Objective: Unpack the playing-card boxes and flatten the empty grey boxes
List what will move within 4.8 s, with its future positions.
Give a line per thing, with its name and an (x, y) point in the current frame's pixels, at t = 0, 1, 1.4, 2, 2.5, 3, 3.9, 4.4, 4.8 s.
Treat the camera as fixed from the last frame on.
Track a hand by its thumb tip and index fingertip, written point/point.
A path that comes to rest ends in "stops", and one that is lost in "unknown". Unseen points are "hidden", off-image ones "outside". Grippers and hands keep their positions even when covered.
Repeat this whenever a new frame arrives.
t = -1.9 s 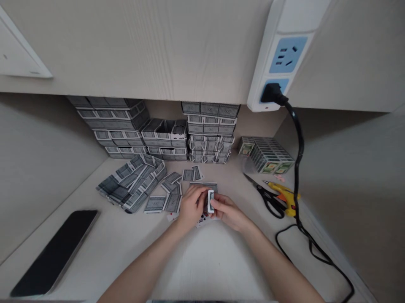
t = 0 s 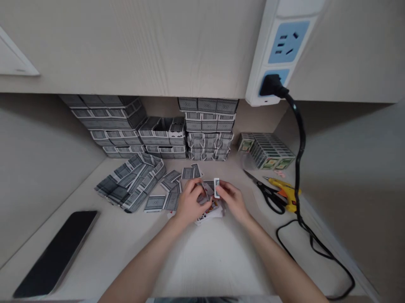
left hand: (209, 198)/(205, 198) (208, 202)/(210, 193) (209, 201)/(211, 195) (218, 208)/(217, 196) (211, 193)/(216, 191) (209, 195)/(205, 178) (203, 197)/(209, 184) stops
right hand: (218, 188)/(215, 182) (210, 196)/(211, 186) (209, 197)/(210, 188) (210, 199)/(213, 191) (211, 202)/(218, 183) (220, 185)/(214, 185) (213, 193)/(212, 195) (215, 192)/(217, 198) (211, 196)/(209, 187)

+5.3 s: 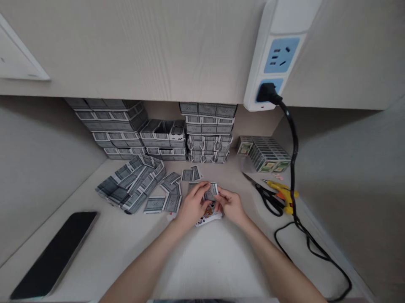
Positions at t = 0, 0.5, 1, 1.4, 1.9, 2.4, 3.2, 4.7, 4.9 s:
folded grey card sleeve / strip: (211, 191) (182, 176) (185, 181) (193, 186) (196, 183) (189, 184) (191, 187) (212, 187) (220, 193)
joker playing card: hidden (199, 194) (199, 194) (208, 192) (213, 192) (214, 181) (208, 191) (222, 182) (225, 184)
left hand: (207, 200)/(212, 186) (188, 181)/(177, 171) (189, 181)/(185, 182) (200, 189)/(197, 189) (198, 184)/(198, 182) (190, 179)/(188, 177) (191, 181)/(190, 178) (187, 193)/(178, 178) (186, 201)/(181, 181)
right hand: (214, 195)/(208, 191) (205, 230)/(202, 197) (210, 200)/(211, 189) (215, 192)/(220, 183) (221, 188)/(219, 188) (230, 180)/(224, 184) (215, 195)/(213, 185) (228, 183)/(229, 183) (231, 181)/(232, 186)

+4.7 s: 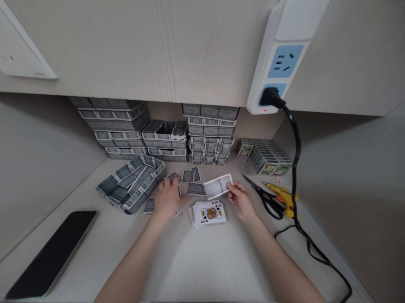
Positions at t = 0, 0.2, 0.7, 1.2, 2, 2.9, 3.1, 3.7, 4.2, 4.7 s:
folded grey card sleeve / strip: (213, 189) (220, 195) (223, 186) (226, 183) (209, 189) (213, 183) (214, 183) (209, 189) (206, 193) (207, 195)
joker playing card: (223, 184) (226, 186) (229, 177) (230, 176) (221, 188) (225, 184) (226, 184) hidden hidden hidden
folded grey card sleeve: hidden hidden hidden (178, 203) (191, 190) (197, 188) (198, 188) (193, 189) (192, 193) hidden
left hand: (187, 195)/(179, 179) (186, 202)/(181, 182) (197, 196)/(199, 183) (185, 190)/(171, 184) (190, 181)/(191, 183) (196, 185)/(197, 186) (197, 185)/(197, 185) (194, 182)/(192, 181) (193, 183)/(193, 185) (196, 186)/(196, 189)
right hand: (228, 185)/(230, 185) (231, 183)/(232, 188) (229, 185)/(230, 182) (227, 186)/(227, 183) (224, 188)/(224, 186) (225, 186)/(227, 185) (227, 186)/(228, 184) (219, 191)/(219, 190) (216, 193)/(215, 193) (213, 196)/(211, 195)

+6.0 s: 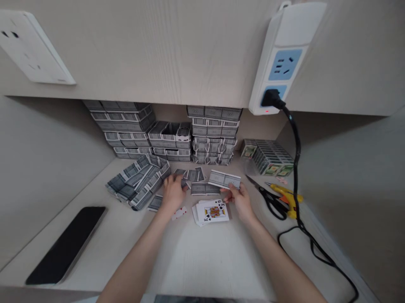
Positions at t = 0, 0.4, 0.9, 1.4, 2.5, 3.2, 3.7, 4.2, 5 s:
folded grey card sleeve / strip: (224, 180) (227, 179) (226, 180) (226, 180) (227, 179) (222, 184) (215, 189) (213, 190) (202, 177)
king of spades card: (215, 212) (217, 211) (216, 207) (216, 207) (199, 182) (201, 193) (200, 195) (199, 195) hidden
left hand: (186, 185)/(184, 176) (220, 230)/(224, 204) (218, 220)/(221, 200) (217, 225)/(221, 199) (198, 181)/(200, 184) (204, 191)/(202, 198) (200, 185)/(201, 195) (200, 185)/(197, 196) (194, 179)/(192, 180)
right hand: (231, 184)/(229, 183) (233, 183)/(232, 184) (233, 183)/(231, 184) (233, 182)/(232, 184) (234, 183)/(234, 185) (233, 183)/(232, 186) (228, 186)/(227, 188) (224, 189)/(223, 192) (211, 222)/(210, 199)

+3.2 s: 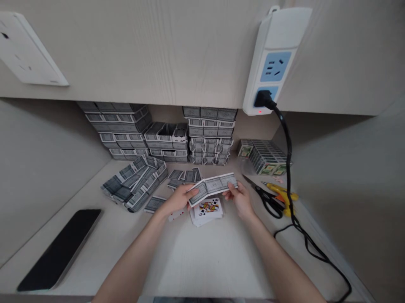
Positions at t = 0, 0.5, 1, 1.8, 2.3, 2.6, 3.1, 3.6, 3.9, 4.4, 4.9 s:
folded grey card sleeve / strip: (218, 184) (212, 189) (209, 190) (199, 177) (194, 176) (194, 179) (194, 183) (196, 190) (201, 195) (205, 199) (206, 188)
queen of spades card: (209, 208) (209, 208) (209, 208) (210, 206) (222, 188) (226, 186) (223, 193) (222, 201) (223, 206) (225, 210) hidden
left hand: (200, 191)/(198, 199) (197, 186)/(197, 196) (197, 185)/(193, 196) (190, 180)/(189, 181) (184, 176)/(184, 175) (184, 177)/(186, 176) (185, 178)/(184, 178) (186, 180)/(185, 181) (187, 182)/(186, 183) (194, 185)/(192, 186) (192, 180)/(190, 182)
right hand: (229, 183)/(229, 186) (225, 186)/(224, 188) (221, 189)/(220, 191) (208, 222)/(206, 199) (226, 185)/(213, 191) (224, 186)/(218, 190) (220, 193)/(216, 200) (217, 202)/(215, 211) (219, 206)/(218, 216) (218, 210)/(219, 218) (225, 189)/(227, 196)

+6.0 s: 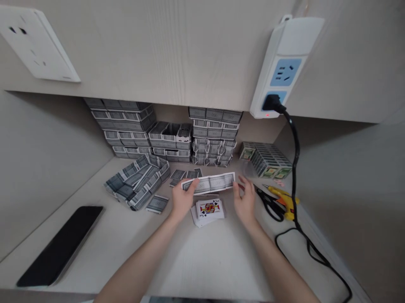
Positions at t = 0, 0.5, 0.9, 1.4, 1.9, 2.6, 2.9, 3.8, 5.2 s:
folded grey card sleeve / strip: (209, 183) (211, 196) (211, 191) (214, 183) (216, 189) (218, 196) (215, 198) (195, 178) (219, 176)
left hand: (198, 182)/(196, 184) (208, 191)/(208, 192) (203, 186)/(202, 188) (190, 179)/(189, 173) (209, 192)/(199, 171) (205, 191)/(204, 201) (202, 185)/(202, 196) (188, 175)/(188, 171) (201, 194)/(200, 180)
right hand: (235, 184)/(238, 177) (229, 187)/(222, 179) (228, 189)/(221, 187) (230, 186)/(224, 186) (218, 197)/(214, 192) (218, 196)/(211, 197) (218, 195)/(215, 214) (211, 216)/(211, 190) (229, 186)/(228, 183)

